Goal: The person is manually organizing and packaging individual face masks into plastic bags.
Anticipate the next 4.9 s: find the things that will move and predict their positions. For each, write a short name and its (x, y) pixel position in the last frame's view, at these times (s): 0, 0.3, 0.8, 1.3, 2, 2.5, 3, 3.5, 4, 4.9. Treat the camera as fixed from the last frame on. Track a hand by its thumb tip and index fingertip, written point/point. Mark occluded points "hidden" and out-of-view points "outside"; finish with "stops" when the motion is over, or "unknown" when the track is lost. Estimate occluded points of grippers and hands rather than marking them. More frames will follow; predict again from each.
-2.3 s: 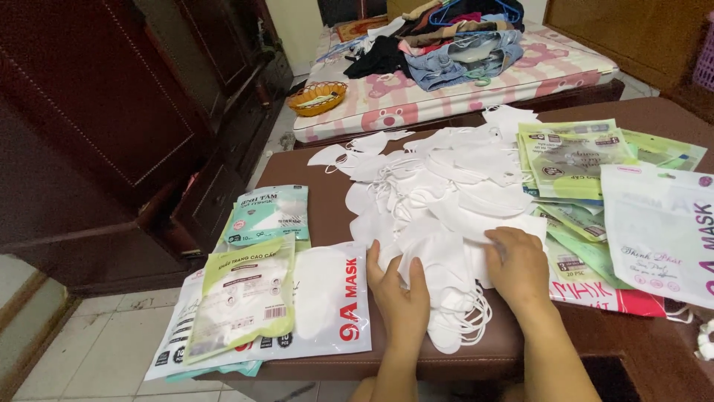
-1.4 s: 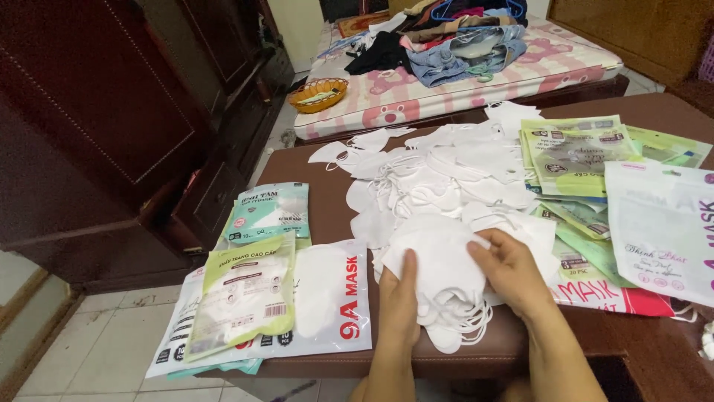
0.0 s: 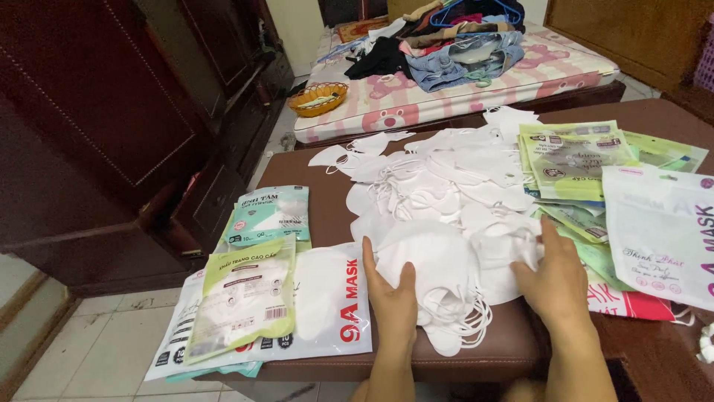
stack of white face masks: (431, 268) (430, 272) (434, 280) (429, 270) (435, 272) (435, 271) (432, 268) (445, 276) (441, 273) (451, 291)
white face mask: (504, 243) (507, 248) (443, 266) hidden hidden hidden hidden hidden hidden hidden
white face mask: hidden hidden hidden hidden (499, 253) (500, 254) (462, 270) hidden hidden hidden
white face mask: hidden hidden hidden hidden hidden hidden hidden hidden (508, 255) (479, 331)
left hand: (410, 273)/(369, 239) (413, 274)/(375, 235) (418, 274)/(397, 238) (413, 274)/(367, 238) (417, 276)/(377, 235) (416, 274)/(380, 231) (421, 275)/(435, 262) (418, 268)/(420, 258) (416, 266)/(418, 257) (448, 289)/(454, 290)
right hand: (518, 270)/(545, 221) (527, 247)/(541, 227) (475, 286)/(480, 269) (514, 252)/(509, 229) (510, 256)/(530, 224) (538, 245)/(535, 235) (511, 285)/(488, 279) (514, 243)/(518, 226) (522, 263)/(527, 257) (469, 309)/(477, 290)

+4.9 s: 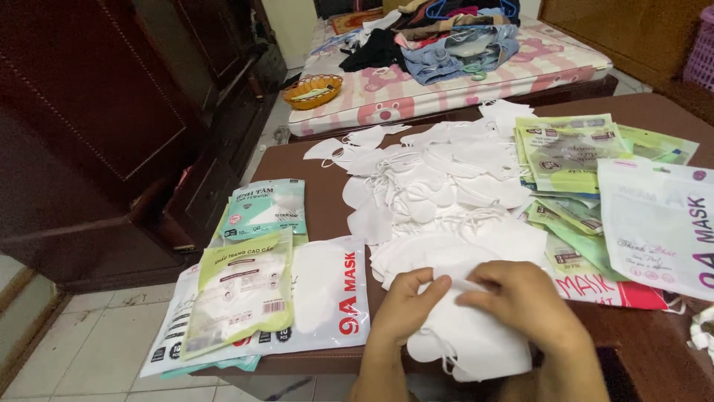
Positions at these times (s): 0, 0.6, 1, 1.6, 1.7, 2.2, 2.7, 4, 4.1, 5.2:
stack of white face masks: (446, 285) (437, 268) (429, 263) (429, 264) (431, 265) (430, 263) (448, 284) (420, 258) (420, 257) (455, 288)
white face mask: hidden (508, 254) (506, 255) (502, 248) (499, 248) (497, 281) (451, 284) hidden hidden hidden
white face mask: hidden hidden hidden hidden hidden hidden hidden (490, 249) (490, 249) (458, 285)
left hand: (444, 283)/(450, 284) (419, 262)/(421, 257) (410, 258)/(412, 253) (412, 258)/(412, 253) (411, 258)/(412, 254) (417, 259)/(420, 251) (425, 262)/(440, 265) (395, 254)/(401, 245) (395, 255)/(401, 246) (433, 272)/(439, 269)
right hand: (464, 303)/(472, 284) (527, 250)/(549, 237) (519, 261)/(548, 236) (507, 260)/(528, 241) (499, 266)/(511, 254) (523, 267)/(525, 250) (471, 268)/(472, 243) (509, 256)/(542, 226) (505, 255)/(542, 222) (471, 275)/(477, 239)

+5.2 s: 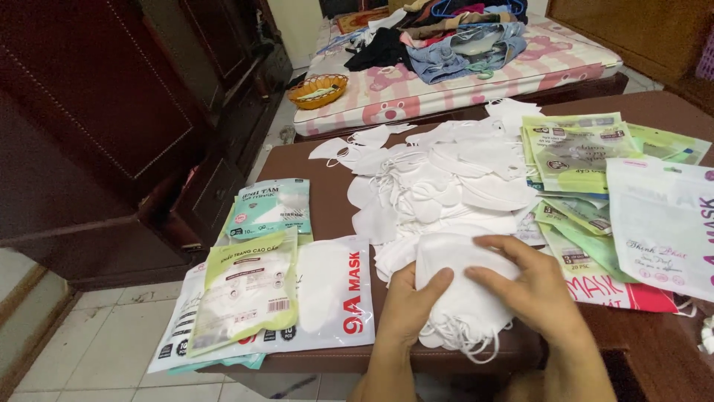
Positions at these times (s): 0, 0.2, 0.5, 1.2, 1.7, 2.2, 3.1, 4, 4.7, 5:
stack of white face masks: (460, 288) (415, 253) (386, 240) (401, 239) (429, 244) (397, 239) (395, 241) (417, 262) (433, 262) (442, 254)
white face mask: hidden hidden hidden hidden hidden (447, 263) (441, 267) (469, 240) (433, 262) hidden
left hand: (437, 271)/(444, 268) (387, 255)/(389, 248) (364, 253)/(364, 241) (389, 255)/(389, 239) (410, 250)/(412, 244) (390, 251)/(379, 239) (387, 253)/(374, 238) (410, 259)/(401, 231) (421, 254)/(396, 238) (420, 249)/(404, 245)
right hand: (476, 275)/(483, 239) (494, 229)/(498, 213) (453, 273)/(458, 225) (473, 245)/(472, 239) (477, 234)/(478, 227) (440, 268)/(449, 247) (441, 283)/(444, 268) (496, 234)/(492, 222) (464, 244)/(464, 245) (466, 237)/(472, 240)

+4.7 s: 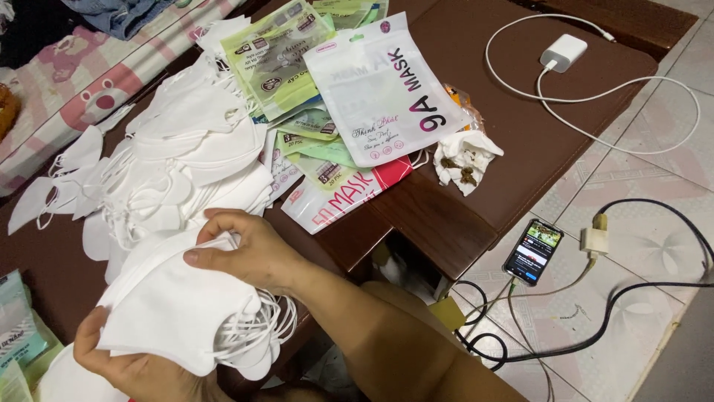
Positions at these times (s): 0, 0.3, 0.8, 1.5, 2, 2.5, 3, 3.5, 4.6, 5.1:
stack of white face masks: (178, 301) (180, 288) (180, 284) (120, 306) (106, 310) (171, 296) (183, 296) (190, 285) (119, 300) (139, 299)
white face mask: hidden hidden hidden (226, 286) (203, 253) (176, 302) (180, 307) (190, 293) hidden hidden
white face mask: hidden hidden hidden hidden hidden hidden hidden hidden (234, 296) (226, 245)
left hand: (167, 298)/(104, 317) (154, 300)/(109, 326) (117, 325)/(130, 294) (92, 346)/(97, 316) (93, 346)/(77, 335) (163, 330)/(142, 319) (194, 294)/(97, 307) (102, 346)/(162, 295) (95, 341)/(114, 314) (120, 328)/(141, 337)
right hand: (192, 261)/(204, 255) (194, 250)/(208, 244) (192, 249)/(206, 239) (225, 293)/(220, 267) (219, 227)/(220, 214) (207, 239)/(202, 226) (196, 252)/(205, 239) (205, 237)/(214, 229) (234, 283)/(230, 280) (250, 212)/(243, 199)

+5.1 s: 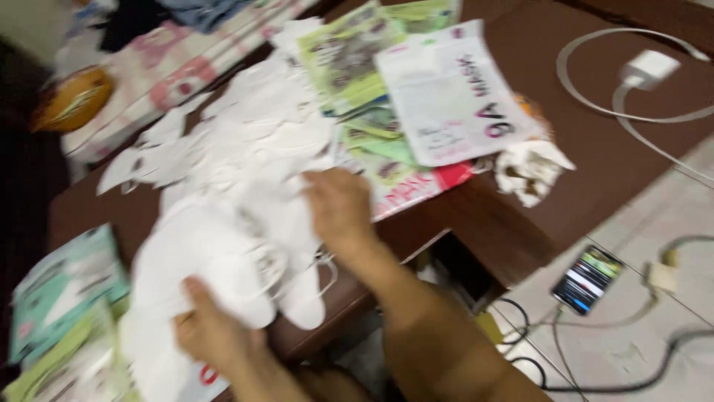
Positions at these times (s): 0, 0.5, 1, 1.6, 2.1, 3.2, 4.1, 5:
stack of white face masks: (203, 262) (241, 264) (261, 263) (195, 277) (226, 263) (193, 266) (264, 235) (222, 247)
white face mask: (284, 223) (313, 226) (266, 256) hidden hidden hidden hidden hidden
white face mask: hidden hidden hidden (302, 268) (293, 174) hidden hidden hidden
white face mask: hidden hidden hidden hidden hidden (287, 230) (284, 160) hidden
left hand: (186, 285)/(201, 297) (240, 264)/(238, 269) (252, 259)/(258, 263) (165, 294)/(182, 293) (208, 272)/(213, 272) (184, 294)/(178, 285) (256, 252)/(233, 245) (220, 271)/(192, 251)
right hand: (308, 196)/(303, 183) (313, 193)/(314, 175) (285, 225)/(279, 213) (303, 250)/(300, 220) (320, 175)/(325, 173) (304, 259)/(298, 220) (319, 176)/(316, 154) (284, 209)/(289, 211)

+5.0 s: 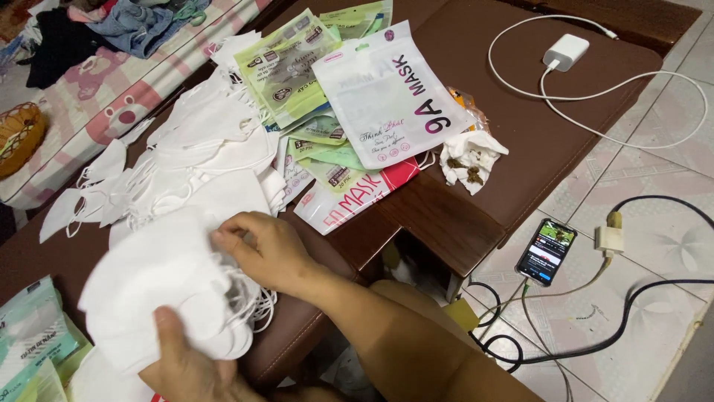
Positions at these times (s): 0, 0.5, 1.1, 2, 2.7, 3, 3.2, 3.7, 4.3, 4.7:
stack of white face masks: (162, 290) (124, 311) (129, 335) (184, 307) (139, 330) (136, 331) (135, 334) (131, 334) (181, 307) (153, 326)
white face mask: hidden (214, 230) (224, 246) (197, 251) hidden hidden hidden hidden hidden hidden
white face mask: hidden hidden hidden hidden (228, 231) (229, 230) (231, 234) (222, 232) (181, 298) hidden
left hand: (160, 318)/(130, 300) (126, 345)/(131, 324) (122, 347)/(106, 352) (172, 313)/(158, 307) (128, 335)/(113, 341) (127, 334)/(113, 341) (128, 337)/(113, 343) (122, 339)/(103, 349) (169, 316)/(145, 317) (139, 326)/(127, 329)
right hand: (221, 242)/(228, 241) (234, 284)/(222, 253) (248, 239)/(249, 228) (243, 223)/(245, 219) (252, 262)/(252, 220) (251, 267)/(254, 224) (253, 267)/(257, 223) (252, 228)/(257, 213) (220, 272)/(228, 247) (251, 255)/(258, 211)

